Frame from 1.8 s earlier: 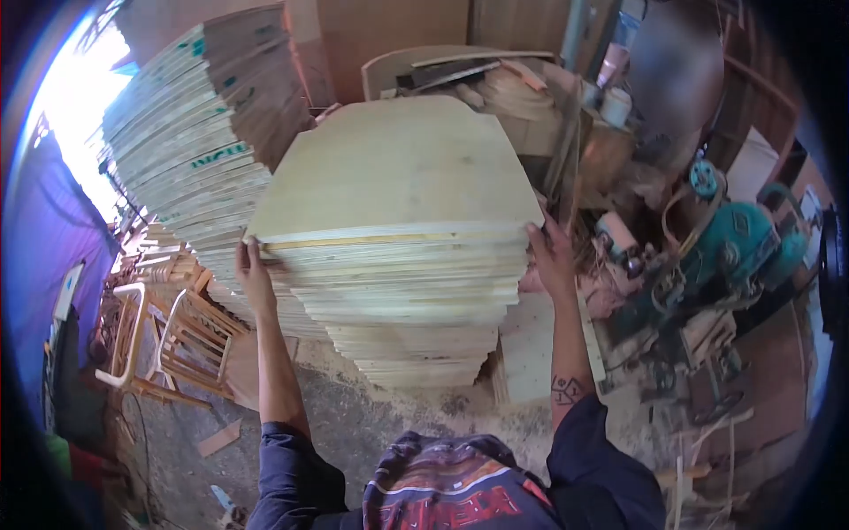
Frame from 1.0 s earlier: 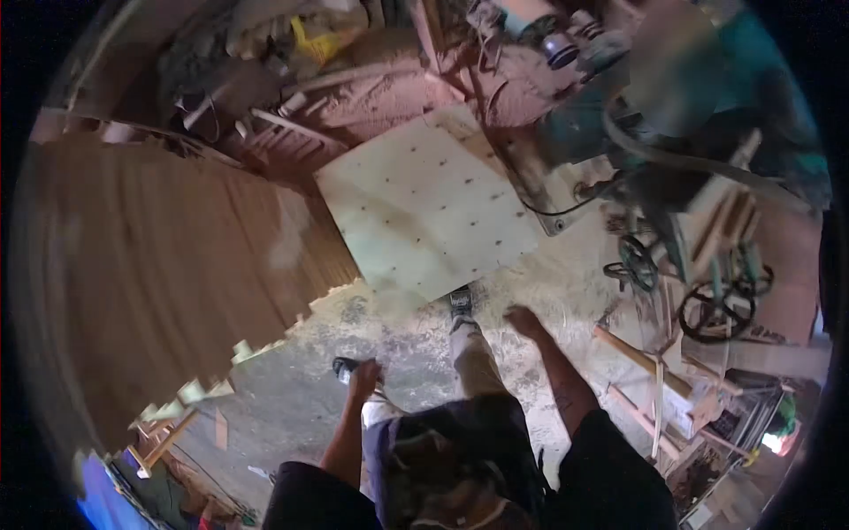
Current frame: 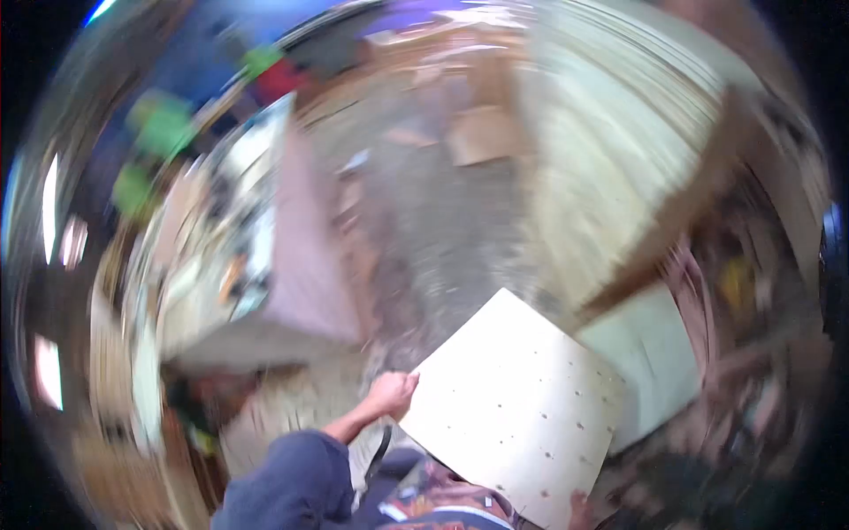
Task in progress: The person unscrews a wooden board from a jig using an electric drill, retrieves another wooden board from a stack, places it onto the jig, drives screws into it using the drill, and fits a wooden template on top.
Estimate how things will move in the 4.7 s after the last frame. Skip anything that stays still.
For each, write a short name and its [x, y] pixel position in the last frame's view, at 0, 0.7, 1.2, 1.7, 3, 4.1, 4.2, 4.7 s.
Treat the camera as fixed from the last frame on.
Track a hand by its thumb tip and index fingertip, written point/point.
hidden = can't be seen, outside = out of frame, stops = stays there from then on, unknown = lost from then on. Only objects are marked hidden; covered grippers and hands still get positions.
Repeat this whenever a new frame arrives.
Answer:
pale square wooden board: [511, 404] [125, 432] [171, 367] [209, 364] [232, 356] [217, 327] stops
right hand: [577, 471]/[579, 462] [151, 446]/[132, 438] [188, 407]/[174, 397] [225, 423]/[205, 410] [191, 254]/[191, 248] [189, 261]/[193, 255] [186, 267]/[193, 259] [176, 263]/[178, 254]

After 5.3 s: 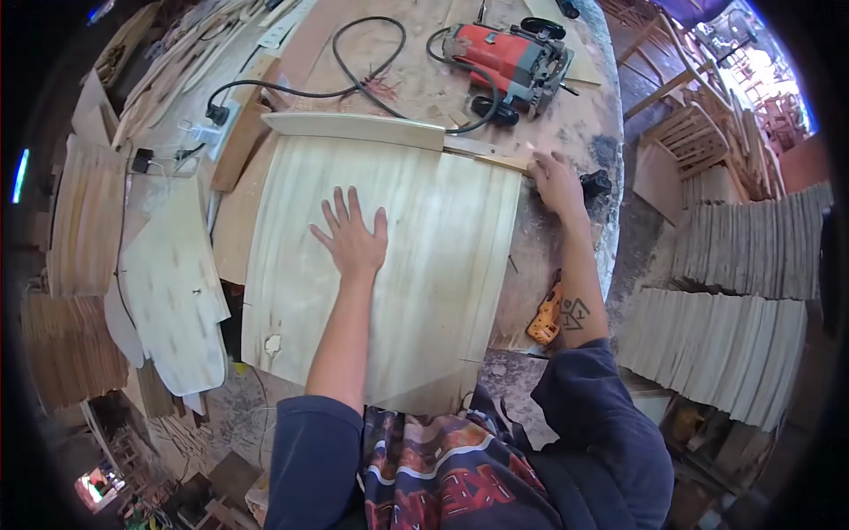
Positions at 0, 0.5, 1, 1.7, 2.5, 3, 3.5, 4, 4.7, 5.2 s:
pale square wooden board: [385, 265] [385, 265] [385, 265] [374, 262] [363, 269] stops
narrow rectangular plywood strip: [356, 130] [356, 130] [356, 130] [356, 130] [366, 110] [371, 105] stops
wooden wedge: [508, 162] [534, 147] [538, 160] stops
orange cordless drill: [547, 318] [547, 318] [547, 318] [547, 318] [547, 318] [547, 318] [547, 318] [560, 306] [407, 235] [300, 121]
small black screw: hidden hidden hidden hidden hidden hidden hidden hidden [279, 160] [298, 144]
left hand: [377, 213]/[346, 190] [386, 218]/[347, 191] [281, 356]/[255, 351] [295, 357]/[281, 348] [368, 336]/[328, 288] [371, 337]/[330, 286] [387, 320]/[382, 293] [387, 348]/[388, 338] [286, 162]/[283, 149] [295, 148]/[298, 143]
right hand: [529, 162]/[533, 148] [564, 158]/[559, 141] [510, 271]/[520, 247] [487, 320]/[497, 300] [410, 118]/[412, 106] [463, 255]/[467, 236] [478, 295]/[482, 289] [549, 342]/[584, 283] [379, 274]/[394, 236] [287, 157]/[296, 135]

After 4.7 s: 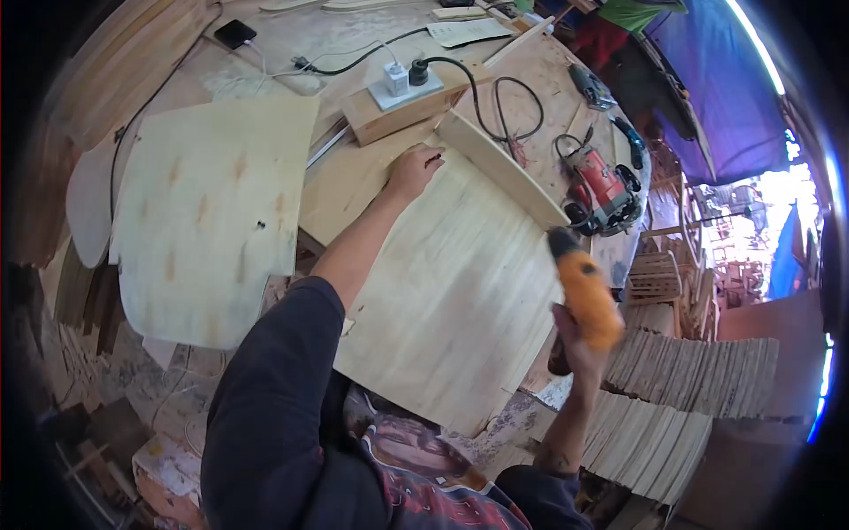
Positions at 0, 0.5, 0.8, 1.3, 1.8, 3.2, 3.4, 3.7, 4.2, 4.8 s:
orange cordless drill: [584, 294] [516, 157] [504, 151] [503, 132] [508, 106] [498, 101] [497, 108] [492, 110] [488, 109] [547, 259]
left hand: [440, 164]/[441, 150] [447, 156]/[448, 153] [447, 157]/[449, 152] [446, 157]/[449, 153] [522, 98]/[519, 87] [525, 81]/[518, 78] [525, 84]/[519, 80] [517, 88]/[510, 85] [515, 91]/[507, 90] [418, 228]/[413, 194]
right hand: [560, 311]/[575, 291] [498, 180]/[507, 166] [487, 174]/[495, 163] [491, 155]/[495, 149] [487, 140]/[487, 137] [480, 139]/[480, 136] [483, 122]/[482, 124] [483, 125]/[488, 131] [476, 149]/[477, 149] [524, 277]/[531, 251]

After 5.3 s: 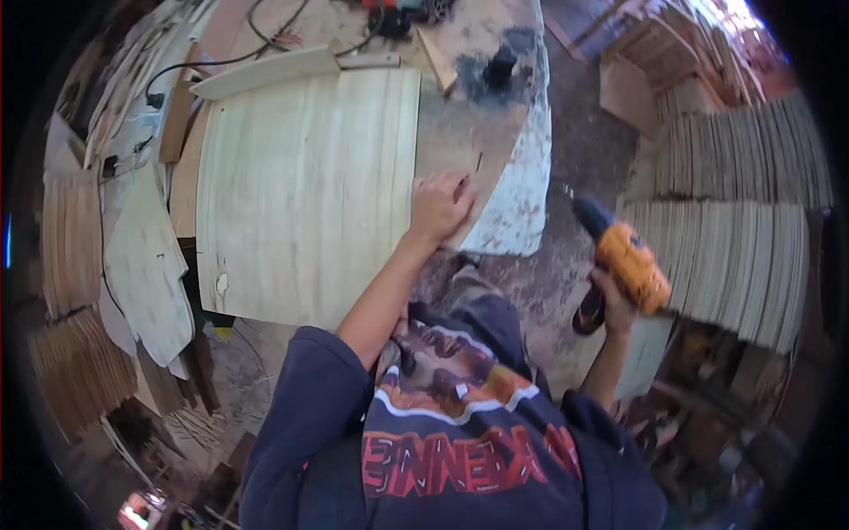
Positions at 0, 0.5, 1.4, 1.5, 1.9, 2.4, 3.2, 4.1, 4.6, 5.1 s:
wooden wedge: [439, 60] [439, 60] [439, 60] [439, 60] [439, 60] [439, 60] [424, 66] [397, 62] [418, 64] [418, 64]
orange cordless drill: [626, 262] [593, 221] [489, 228] [487, 235] [472, 234] [475, 191] [488, 189] [488, 189] [488, 193] [498, 207]
left hand: [468, 190]/[461, 180] [417, 258]/[413, 246] [392, 235]/[389, 230] [393, 234]/[390, 228] [396, 235]/[391, 228] [390, 235]/[386, 231] [389, 231]/[386, 229] [390, 232]/[385, 229] [391, 227]/[385, 223] [391, 224]/[388, 221]
right hand: [588, 275]/[599, 254] [570, 245]/[569, 225] [482, 254]/[458, 208] [480, 261]/[454, 215] [468, 263]/[439, 210] [486, 210]/[465, 153] [460, 82]/[441, 61] [429, 67]/[414, 61] [525, 210]/[505, 162] [498, 256]/[488, 240]

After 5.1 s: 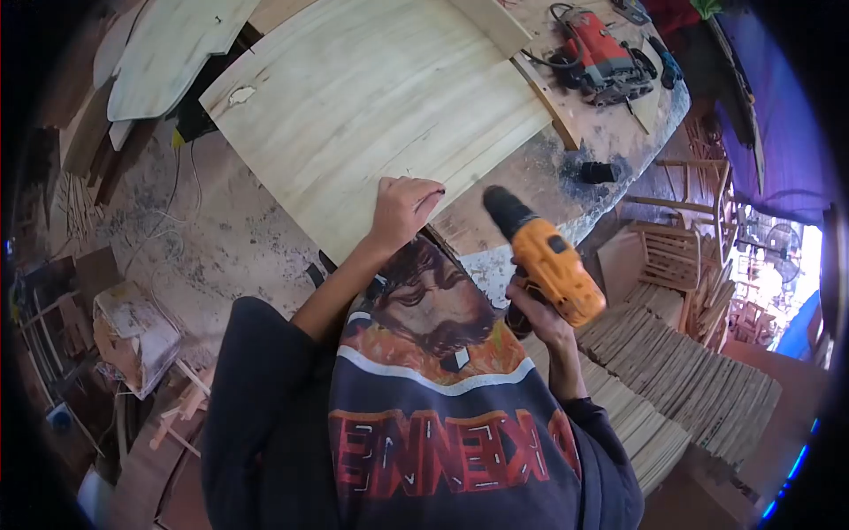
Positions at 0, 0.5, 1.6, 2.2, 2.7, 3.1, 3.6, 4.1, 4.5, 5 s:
orange cordless drill: [552, 265] [518, 244] [488, 230] [453, 217] [453, 211] [450, 211] [441, 208] [438, 207] [449, 204] [456, 208]
small black screw: [439, 192] [444, 193] [419, 198] stops
left hand: [438, 196]/[437, 192] [437, 198]/[437, 192] [417, 207]/[417, 194] [530, 271]/[515, 219] [525, 263]/[507, 219] [513, 259]/[496, 209] [504, 254]/[488, 206] [493, 244]/[478, 201] [505, 243]/[488, 202] [513, 253]/[498, 213]
right hand: [508, 294]/[511, 277] [497, 281]/[497, 264] [485, 269]/[482, 210] [480, 265]/[473, 209] [472, 266]/[463, 214] [470, 263]/[460, 215] [464, 260]/[456, 218] [459, 256]/[453, 216] [459, 262]/[456, 225] [462, 269]/[461, 235]

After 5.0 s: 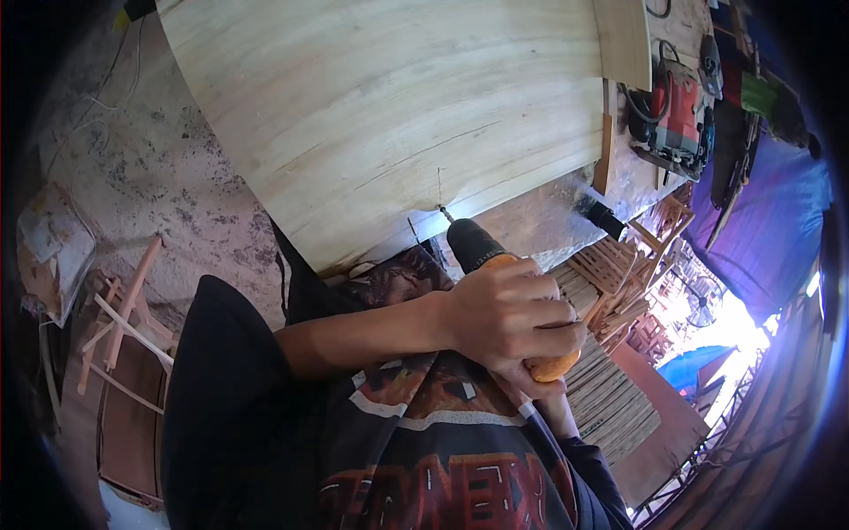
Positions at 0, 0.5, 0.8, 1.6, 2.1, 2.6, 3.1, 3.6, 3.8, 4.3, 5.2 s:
orange cordless drill: [509, 285] [504, 289] [501, 287] [519, 243] [531, 242] stops
rounded plywood seat template: hidden hidden hidden hidden hidden hidden hidden outside [408, 21] [437, 13] outside
left hand: [557, 380]/[561, 338] [561, 386]/[568, 343] [555, 384]/[564, 338] [279, 199]/[278, 175] [299, 192]/[313, 188] unknown
right hand: [481, 333]/[493, 297] [486, 344]/[498, 312] [483, 345]/[496, 315] [509, 263]/[553, 241] [431, 280]/[464, 257] outside unknown

